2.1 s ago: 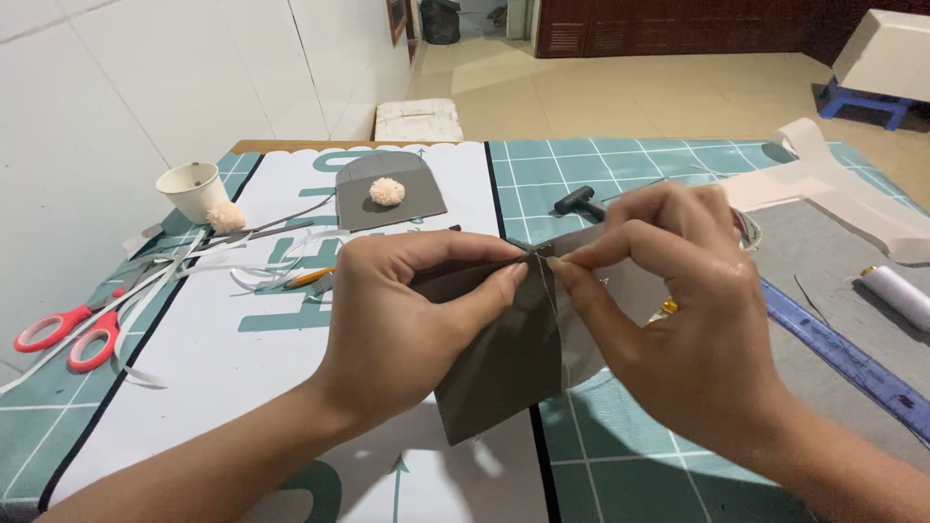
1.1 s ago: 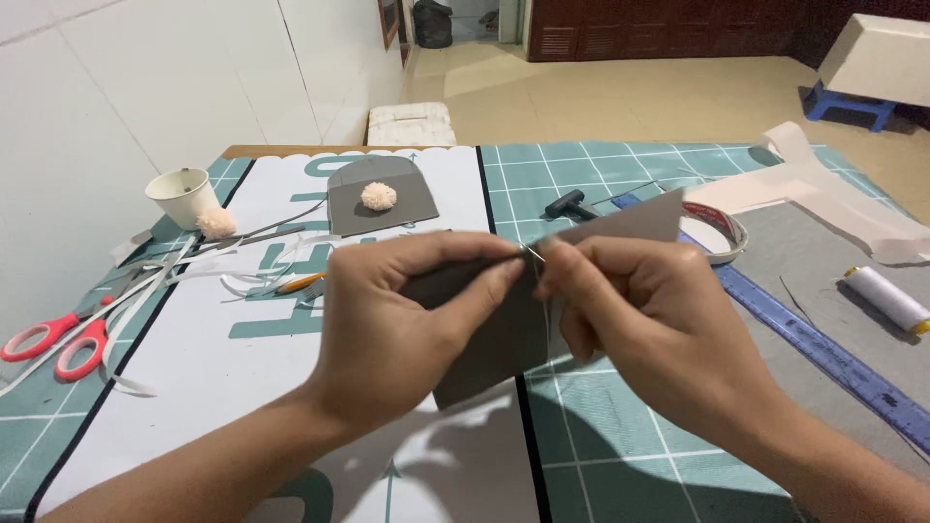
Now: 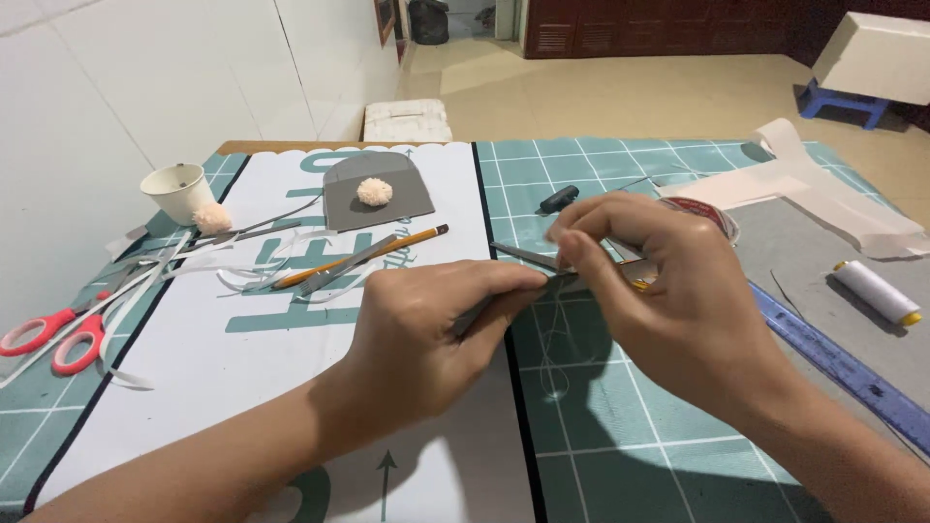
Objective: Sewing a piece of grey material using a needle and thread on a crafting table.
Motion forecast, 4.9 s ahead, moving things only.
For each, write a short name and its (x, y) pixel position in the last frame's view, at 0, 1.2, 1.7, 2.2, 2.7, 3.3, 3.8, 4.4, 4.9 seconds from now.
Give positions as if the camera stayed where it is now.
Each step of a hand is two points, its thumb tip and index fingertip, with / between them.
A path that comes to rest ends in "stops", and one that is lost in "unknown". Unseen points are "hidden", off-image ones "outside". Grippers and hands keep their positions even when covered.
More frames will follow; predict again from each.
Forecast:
grey fabric piece: (552, 285) (488, 333) (485, 361) (494, 384) (550, 438) (556, 450) (527, 458) (522, 426) (524, 414)
sewing needle with white thread: (558, 266) (772, 121) (788, 125) (689, 171) (532, 243) (546, 242) (590, 193) (591, 201) (570, 225)
left hand: (530, 300)/(539, 284) (456, 258)/(461, 243) (462, 278)/(470, 264) (476, 306)/(484, 291) (539, 353)/(544, 339) (535, 373)/(542, 357) (519, 388)/(522, 370) (514, 344)/(525, 295) (514, 328)/(473, 277)
right hand: (563, 235)/(565, 268) (771, 115)/(769, 136) (787, 118)/(790, 133) (707, 126)/(697, 144) (542, 246)/(542, 269) (549, 241)/(554, 262) (596, 197)/(596, 211) (601, 204)/(603, 209) (542, 250)/(548, 260)

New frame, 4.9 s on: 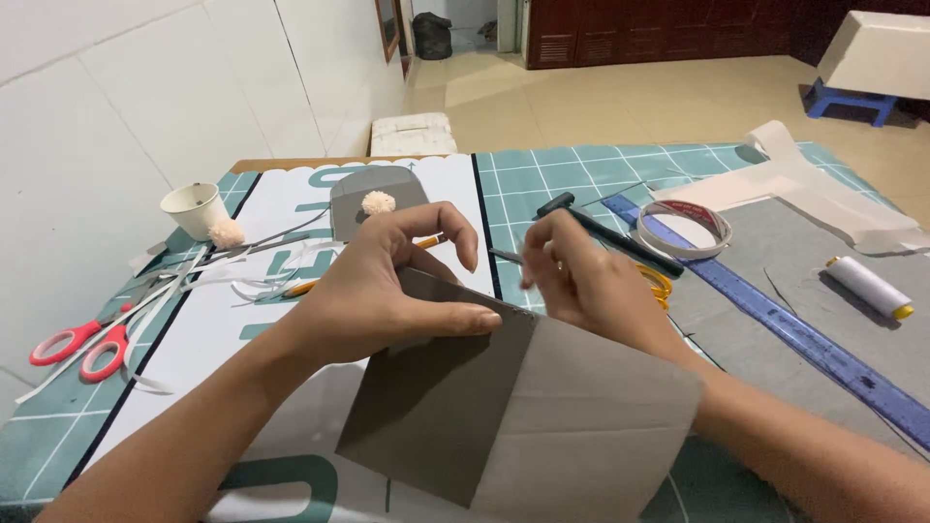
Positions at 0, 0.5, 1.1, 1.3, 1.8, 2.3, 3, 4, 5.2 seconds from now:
grey fabric piece: (509, 404) (534, 367) (518, 360) (514, 361) (513, 360) (492, 211) (489, 227) (522, 246) (517, 333)
sewing needle with white thread: (554, 226) (523, 257) (511, 270) (505, 276) (504, 278) (494, 275) (503, 280) (513, 257) (500, 250)
left hand: (498, 323)/(460, 276) (519, 289)/(474, 347) (517, 288)/(521, 321) (516, 287)/(496, 287) (509, 289)/(476, 294) (478, 283)/(468, 272) (464, 314)/(480, 286) (499, 300)/(504, 272) (500, 266)/(495, 262)
right hand: (530, 251)/(536, 261) (537, 258)/(547, 263) (533, 284)/(556, 294) (528, 289)/(551, 300) (526, 290)/(545, 302) (515, 284)/(518, 302) (523, 283)/(511, 282) (526, 256)/(524, 285) (514, 245)/(505, 238)

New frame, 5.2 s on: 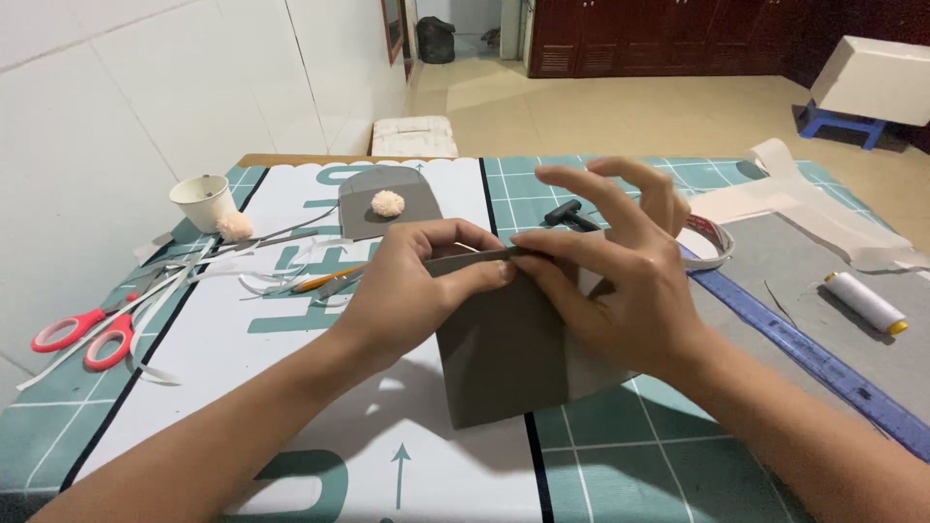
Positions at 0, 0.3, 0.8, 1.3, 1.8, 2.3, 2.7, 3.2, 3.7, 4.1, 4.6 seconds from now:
grey fabric piece: (526, 334) (530, 327) (477, 260) (450, 214) (453, 213) (481, 201) (524, 250) (518, 269) (510, 259) (494, 268) (501, 274)
sewing needle with white thread: (514, 251) (521, 250) (519, 289) (545, 260) (534, 279) (573, 317) (620, 365) stops
left hand: (510, 268)/(505, 264) (518, 259)/(519, 272) (454, 215)/(447, 212) (403, 184)/(404, 179) (408, 185)/(407, 187) (452, 230)/(450, 221) (485, 273)/(496, 264) (486, 274)/(486, 269) (479, 280)/(486, 282) (502, 302)/(499, 293) (506, 313)/(499, 308)
right hand: (526, 247)/(517, 240) (540, 240)/(535, 253) (544, 281)/(551, 306) (569, 255)/(550, 258) (553, 276)/(541, 302) (563, 298)/(537, 260) (524, 288)/(511, 297) (528, 298)/(514, 318) (542, 320)/(520, 315) (533, 308)/(527, 300) (543, 305)/(541, 310)

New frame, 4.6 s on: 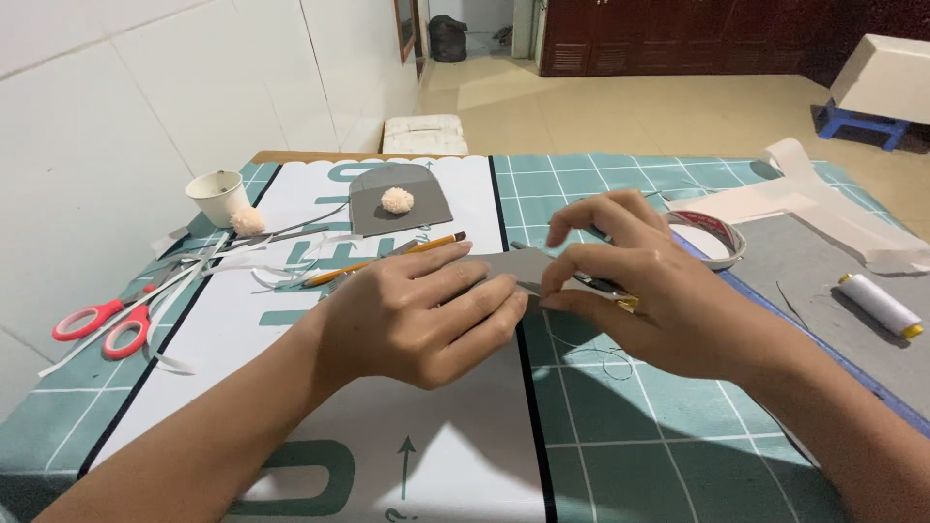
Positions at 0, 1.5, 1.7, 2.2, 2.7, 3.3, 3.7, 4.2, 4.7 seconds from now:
grey fabric piece: (511, 269) (505, 204) (503, 208) (510, 235) (528, 259) (547, 277) (527, 319) (529, 317) (517, 329)
left hand: (517, 306)/(510, 301) (467, 225)/(470, 225) (466, 223)/(466, 225) (489, 250)/(489, 253) (513, 281)/(510, 281) (520, 300)/(516, 305) (538, 302)/(542, 298) (530, 314)/(543, 323) (523, 289)/(525, 294)
right hand: (553, 300)/(551, 305) (530, 303)/(523, 313) (541, 299)/(526, 306) (553, 285)/(569, 205) (572, 230)/(567, 231) (589, 227)/(581, 245) (550, 260)/(549, 264) (548, 262)/(544, 270) (563, 246)/(554, 261)

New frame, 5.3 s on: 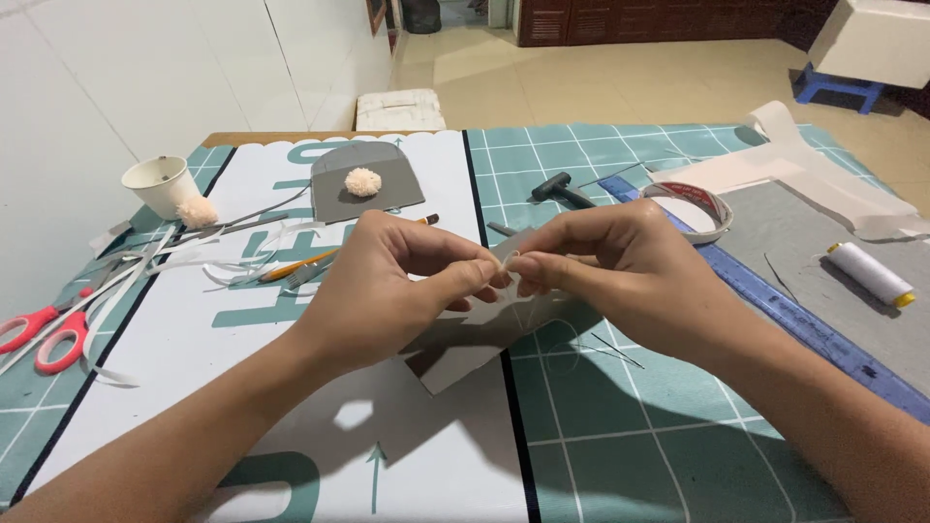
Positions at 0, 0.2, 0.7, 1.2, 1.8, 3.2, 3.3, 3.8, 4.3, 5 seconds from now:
grey fabric piece: (491, 324) (482, 320) (487, 319) (484, 312) (477, 319) (480, 343) (479, 344) (477, 346) (484, 350) (493, 365)
left hand: (494, 268)/(502, 282) (487, 259)/(501, 280) (503, 263)/(507, 265) (489, 251)/(496, 259) (478, 241)/(481, 256) (479, 253)/(480, 258) (479, 248)/(475, 257) (478, 245)/(471, 257) (518, 290)/(504, 265) (533, 298)/(526, 286)
right hand: (517, 267)/(497, 273) (517, 266)/(503, 281) (519, 263)/(494, 279) (528, 234)/(528, 265) (510, 277)/(488, 282) (512, 276)/(489, 293) (514, 276)/(486, 290) (513, 269)/(477, 284) (527, 249)/(517, 283) (526, 258)/(528, 278)

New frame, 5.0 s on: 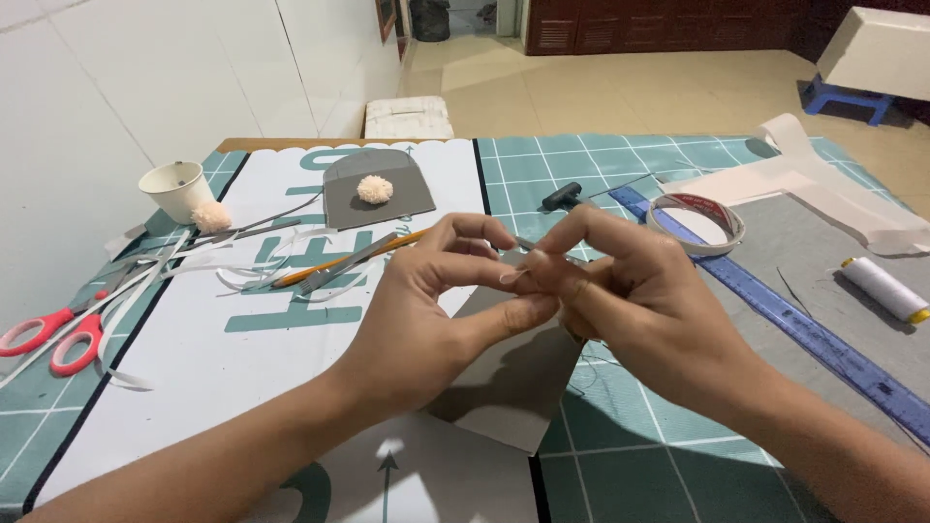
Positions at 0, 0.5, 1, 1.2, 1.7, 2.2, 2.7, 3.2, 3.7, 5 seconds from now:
grey fabric piece: (506, 375) (512, 342) (516, 335) (516, 329) (531, 321) (470, 218) (488, 222) (415, 185) (329, 146) (496, 173)
sewing needle with white thread: (628, 361) (628, 361) (628, 361) (628, 361) (628, 361) (591, 325) (557, 292) (527, 263) (662, 220) hidden
left hand: (546, 308)/(540, 296) (549, 337)/(553, 325) (556, 359)/(562, 358) (549, 349)/(549, 345) (572, 420)/(551, 278) (437, 203)/(444, 172) (449, 213)/(461, 185) (371, 145)/(342, 203) (281, 110)/(278, 149) (467, 269)/(492, 247)
right hand: (540, 268)/(541, 288) (558, 234)/(567, 253) (551, 230)/(561, 260) (549, 226)/(555, 255) (579, 193)/(566, 209) (679, 129)/(636, 168) (508, 263)/(515, 281) (522, 265)/(517, 290) (666, 222)/(657, 222) (568, 251)/(561, 222)

